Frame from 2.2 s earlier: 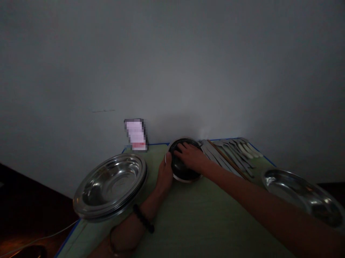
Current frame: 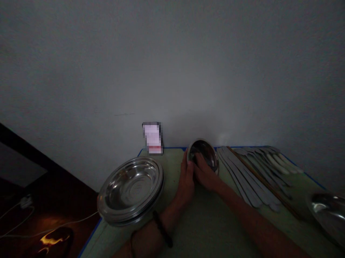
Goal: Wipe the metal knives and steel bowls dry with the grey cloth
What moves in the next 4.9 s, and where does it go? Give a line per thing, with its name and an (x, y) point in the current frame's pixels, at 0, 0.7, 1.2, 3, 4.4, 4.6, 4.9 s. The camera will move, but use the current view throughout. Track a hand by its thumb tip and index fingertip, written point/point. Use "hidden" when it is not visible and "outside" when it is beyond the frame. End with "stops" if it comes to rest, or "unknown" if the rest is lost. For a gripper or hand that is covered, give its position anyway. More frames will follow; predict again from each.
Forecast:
small steel bowl: (202, 158) (197, 139) (212, 128) (205, 132) (212, 128) (206, 125) (206, 145)
grey cloth: (195, 156) (194, 148) (203, 132) (226, 137) (230, 138) (218, 145) (234, 148)
left hand: (190, 161)/(188, 151) (174, 141)/(179, 135) (188, 125)/(188, 120) (202, 133)/(193, 121) (210, 132)/(203, 120) (213, 136)/(203, 123) (201, 128)/(197, 122)
right hand: (190, 161)/(188, 155) (188, 164)/(181, 156) (196, 156)/(188, 131) (224, 134)/(225, 126) (229, 124)/(230, 123) (220, 132)/(221, 128) (225, 137)/(229, 133)

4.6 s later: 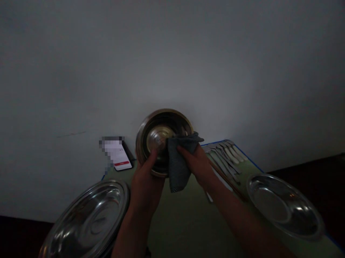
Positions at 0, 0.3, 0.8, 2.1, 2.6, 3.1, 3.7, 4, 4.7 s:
small steel bowl: (165, 143) (165, 165) (163, 179) (168, 165) (166, 162) (176, 189) (166, 157) (169, 155) hidden
grey cloth: (180, 158) (192, 161) (187, 161) (193, 155) (188, 147) (178, 152) (183, 143) (178, 146) (172, 167)
left hand: (168, 157)/(160, 142) (154, 153)/(153, 142) (160, 166)/(162, 147) (157, 165)/(155, 140) (156, 158)/(157, 140) (166, 169)/(166, 149) (156, 150)/(156, 139) (159, 149)/(154, 136) unknown
right hand: (179, 146)/(182, 139) (183, 152)/(188, 146) (177, 149)/(189, 143) (183, 152)/(185, 146) (180, 145)/(185, 147) (181, 156)/(183, 151) (179, 149)/(186, 138) (181, 151)/(181, 145) (166, 163)/(164, 154)

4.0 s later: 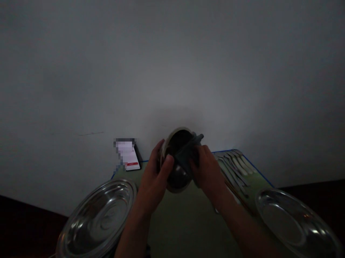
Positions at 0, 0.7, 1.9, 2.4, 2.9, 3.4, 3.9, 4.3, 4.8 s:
small steel bowl: (179, 160) hidden (162, 163) (154, 151) (175, 156) (187, 190) (179, 154) (178, 175) (184, 158)
grey cloth: (188, 151) (182, 172) (172, 165) (169, 157) (193, 149) (196, 152) (196, 160) (200, 152) (205, 157)
right hand: (190, 157)/(190, 151) (176, 167)/(175, 158) (167, 185)/(162, 181) (166, 181)/(156, 169) (187, 158)/(193, 140) (189, 159)/(193, 151) (190, 155)/(191, 150) (196, 157)/(195, 149) (197, 148)/(198, 147)

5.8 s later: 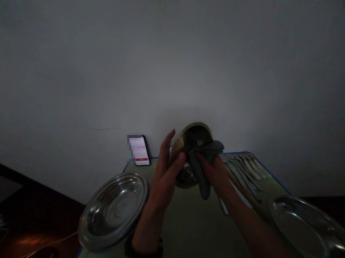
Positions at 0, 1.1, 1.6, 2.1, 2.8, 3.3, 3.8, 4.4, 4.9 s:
small steel bowl: (191, 154) (192, 194) (185, 153) (188, 177) (189, 183) (187, 163) (187, 171) (189, 177) (189, 156)
grey cloth: (204, 162) (200, 160) (199, 163) (205, 151) (201, 154) (203, 157) (205, 146) (206, 147) (205, 151)
left hand: (182, 154)/(173, 132) (191, 176)/(194, 158) (177, 150)/(170, 133) (185, 160)/(188, 148) (188, 165)/(190, 152) (185, 158)/(178, 142) (182, 156)/(184, 145) (182, 161)/(185, 149) (178, 147)/(173, 134)
right hand: (198, 152)/(198, 148) (196, 164)/(197, 156) (195, 156)/(191, 158) (196, 155)/(200, 152) (197, 158)/(198, 151) (196, 156)/(195, 150) (198, 153)/(199, 154) (199, 154)/(202, 150) (196, 154)/(209, 151)

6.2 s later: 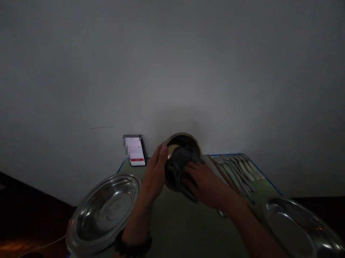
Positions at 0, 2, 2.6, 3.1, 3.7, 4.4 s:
small steel bowl: (183, 159) hidden (191, 154) (190, 178) (193, 160) (190, 190)
grey cloth: (181, 167) (179, 168) (221, 147) (216, 161) (225, 153) (198, 174)
right hand: (183, 179)/(181, 177) (182, 188)/(174, 175) (224, 147)/(216, 151) (217, 158)/(214, 166) (223, 144)/(217, 154) (198, 166)/(197, 173)

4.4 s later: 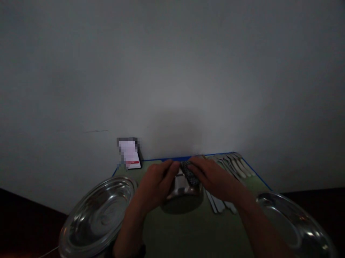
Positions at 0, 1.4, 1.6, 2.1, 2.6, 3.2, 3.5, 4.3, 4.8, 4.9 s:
small steel bowl: (182, 189) (180, 189) (180, 191) (178, 173) (182, 193) (182, 187) (181, 187) (183, 180) (183, 190) (186, 183)
grey cloth: (190, 174) (195, 172) (188, 177) (210, 159) (188, 178) (196, 171) (188, 174) (199, 162) (192, 177) (201, 162)
left hand: (178, 163)/(176, 177) (168, 167)/(164, 184) (178, 170)/(172, 187) (149, 159)/(151, 169) (181, 174)/(176, 188) (169, 167)/(164, 184) (176, 168)/(174, 180) (167, 163)/(165, 177) (178, 171)/(175, 185) (170, 167)/(169, 179)
right hand: (190, 166)/(189, 172) (195, 167)/(191, 172) (189, 171)/(186, 177) (210, 155)/(206, 160) (187, 173)/(184, 177) (195, 167)/(192, 172) (188, 167)/(186, 172) (200, 158)/(197, 164) (191, 169)/(188, 174) (202, 159)/(198, 166)

